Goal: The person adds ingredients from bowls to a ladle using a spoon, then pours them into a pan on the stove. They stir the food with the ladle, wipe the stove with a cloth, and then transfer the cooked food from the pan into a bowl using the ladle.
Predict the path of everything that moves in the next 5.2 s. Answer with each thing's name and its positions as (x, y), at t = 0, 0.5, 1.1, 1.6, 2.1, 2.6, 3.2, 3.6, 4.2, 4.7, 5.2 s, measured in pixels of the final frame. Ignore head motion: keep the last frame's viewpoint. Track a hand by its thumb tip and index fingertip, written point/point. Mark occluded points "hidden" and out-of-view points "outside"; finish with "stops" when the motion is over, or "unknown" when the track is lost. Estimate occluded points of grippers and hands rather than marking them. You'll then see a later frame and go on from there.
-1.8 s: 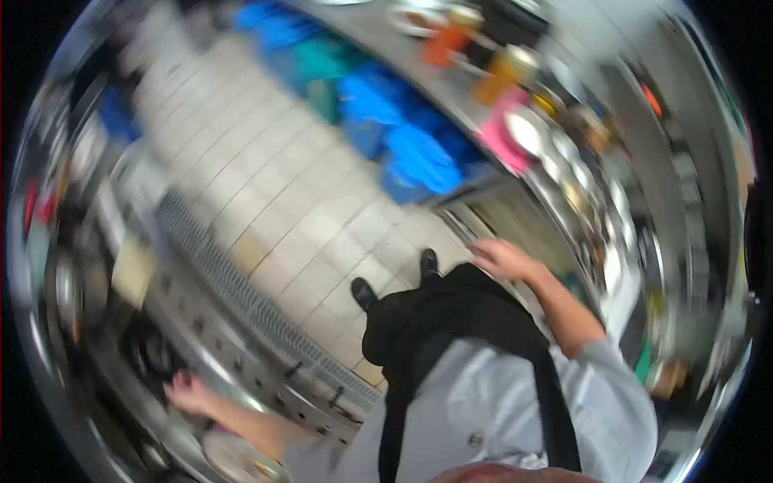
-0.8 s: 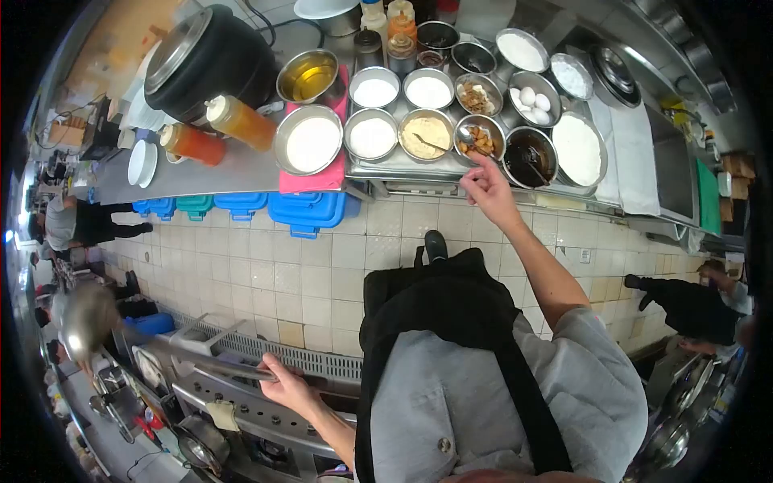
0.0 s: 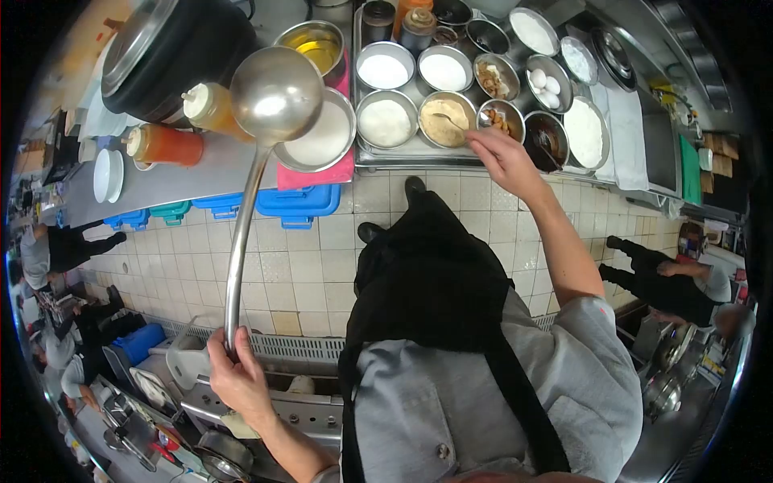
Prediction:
long steel ladle with wooden grip: (251, 187) (264, 198) (258, 211) (260, 203) (263, 208) (261, 205) (266, 198) (269, 201) (274, 198) (268, 203) (271, 207)
small metal spoon: (457, 124) (420, 107) (409, 101) (408, 106) (407, 111) (401, 110) (408, 106) (408, 110) (460, 113) (430, 107) (405, 113)
right hand: (478, 140)/(470, 128) (426, 104)/(421, 101) (414, 98)/(407, 103) (423, 107)/(416, 100) (407, 104)/(406, 102) (412, 109)/(404, 109) (424, 106)/(414, 106) (425, 107)/(415, 107) (481, 109)/(469, 108) (447, 101)/(437, 104) (413, 104)/(406, 107)

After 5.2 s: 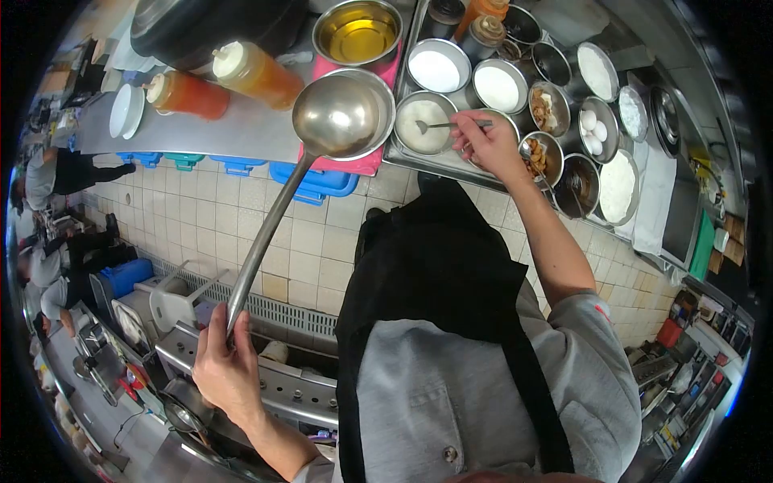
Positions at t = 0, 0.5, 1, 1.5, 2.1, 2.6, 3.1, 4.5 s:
long steel ladle with wooden grip: (286, 196) (286, 192) (283, 200) (296, 205) (307, 186) (311, 184) hidden (314, 184)
small metal spoon: (449, 124) (452, 128) (468, 111) (464, 91) (460, 71) (465, 71) (430, 89) (440, 89)
left hand: (239, 313)/(220, 304) (238, 311)/(217, 299) (237, 313)/(218, 300) (251, 308)/(230, 294) (256, 304)/(234, 291) (263, 304)/(239, 292) unknown
right hand: (460, 117)/(451, 118) (466, 119)/(456, 122) (492, 104)/(476, 103) (430, 133)/(417, 121) (470, 68)/(462, 65) (486, 65)/(476, 63) (457, 92)/(443, 86) (465, 80)/(450, 77)

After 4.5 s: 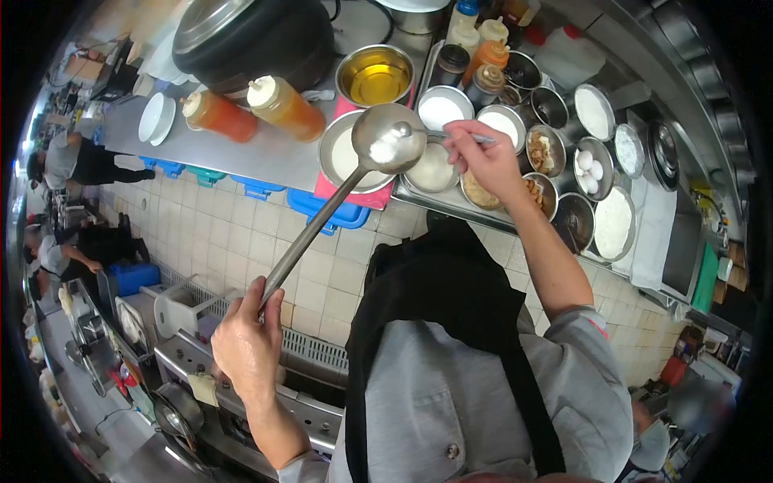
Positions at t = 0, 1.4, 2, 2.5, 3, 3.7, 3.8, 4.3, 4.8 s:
long steel ladle with wooden grip: (329, 209) (351, 205) (351, 208) (335, 211) (300, 166) (318, 137) (317, 134) (319, 132) (288, 190)
small metal spoon: (441, 134) (517, 186) (513, 179) (500, 183) stops
left hand: (275, 293)/(258, 280) (279, 276)/(261, 258) (282, 280)/(264, 264) (267, 301)/(248, 283) (244, 298)/(218, 287) (270, 259)/(236, 251) (269, 254)/(234, 245) (264, 258)/(231, 249) (255, 315)/(229, 304)
right hand: (462, 126)/(450, 123) (541, 193)/(531, 187) (524, 191)/(516, 183) (561, 170)/(557, 153) unknown

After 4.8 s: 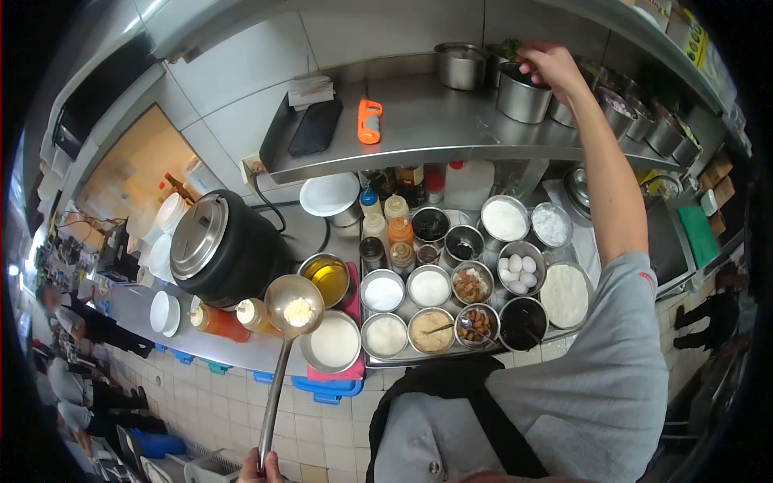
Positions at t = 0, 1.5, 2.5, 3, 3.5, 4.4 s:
long steel ladle with wooden grip: (277, 384) (299, 452) outside outside outside outside
bunch of chopped green herbs: (511, 50) (399, 101) (242, 459) (245, 478) outside outside
left hand: (271, 455)/(255, 451) outside unknown
right hand: (521, 47)/(516, 46) (397, 116)/(375, 118) outside outside outside unknown

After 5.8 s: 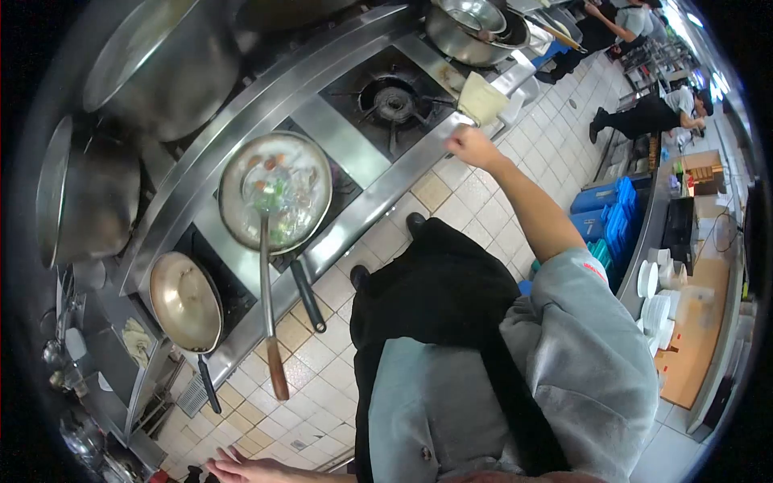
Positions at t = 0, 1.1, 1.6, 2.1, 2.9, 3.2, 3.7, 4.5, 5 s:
long steel ladle with wooden grip: (266, 278) (266, 278) (266, 278) (266, 278) (266, 278) (266, 278) (266, 278) (338, 233) (349, 246)
pale yellow cloth: (481, 99) (460, 99) (322, 78) (354, 150) (460, 104) (460, 78) stops
left hand: (216, 458)/(203, 459) (395, 387)/(391, 394) (411, 408)/(419, 407) (402, 390)/(406, 389) (432, 386)/(421, 391) (380, 411)/(363, 417) (263, 423)/(262, 394) (309, 362)/(304, 348) (323, 306)/(296, 303)
right hand: (445, 143)/(452, 143) (459, 79)/(455, 75) (325, 67)/(318, 60) (360, 168)/(346, 171) (469, 111)/(457, 108) (467, 76)/(459, 66) (371, 203)/(358, 192) (367, 257)/(354, 265) (391, 288)/(383, 282)

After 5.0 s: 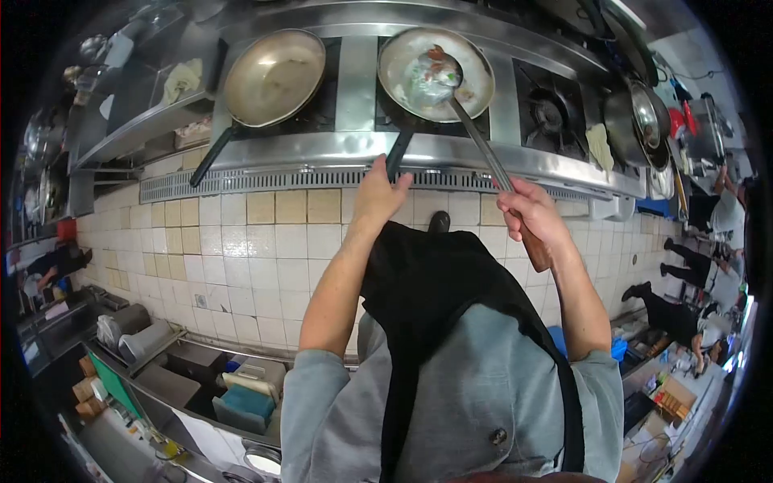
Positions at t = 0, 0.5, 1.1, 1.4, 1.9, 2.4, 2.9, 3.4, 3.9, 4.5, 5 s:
long steel ladle with wooden grip: (482, 147) (513, 126) (470, 138) (462, 133) (495, 139) (484, 153) (499, 129) (466, 116) (452, 126) (449, 130) (455, 134)
crumpled pale yellow cloth: (182, 81) (182, 81) (182, 81) (182, 81) (182, 81) (182, 81) (182, 81) (182, 81) (184, 75) (366, 21) (355, 56)
left hand: (408, 171)/(383, 152) (360, 173)/(344, 158) (320, 298)/(315, 302) (319, 290)/(311, 292) (322, 294)/(314, 297) (328, 241)/(319, 235) (218, 200)/(215, 194) (180, 93)/(163, 98) (190, 75)/(175, 81) (356, 19)/(352, 15) (374, 71)/(376, 55)
right hand: (503, 193)/(495, 187) (526, 180)/(532, 155) (494, 169)/(482, 165) (476, 152)/(460, 151) (515, 197)/(511, 178) (521, 215)/(519, 188) (515, 185)/(517, 163) (455, 184)/(470, 165) (439, 192)/(461, 177) (426, 184)/(448, 177) (438, 186)/(457, 178)

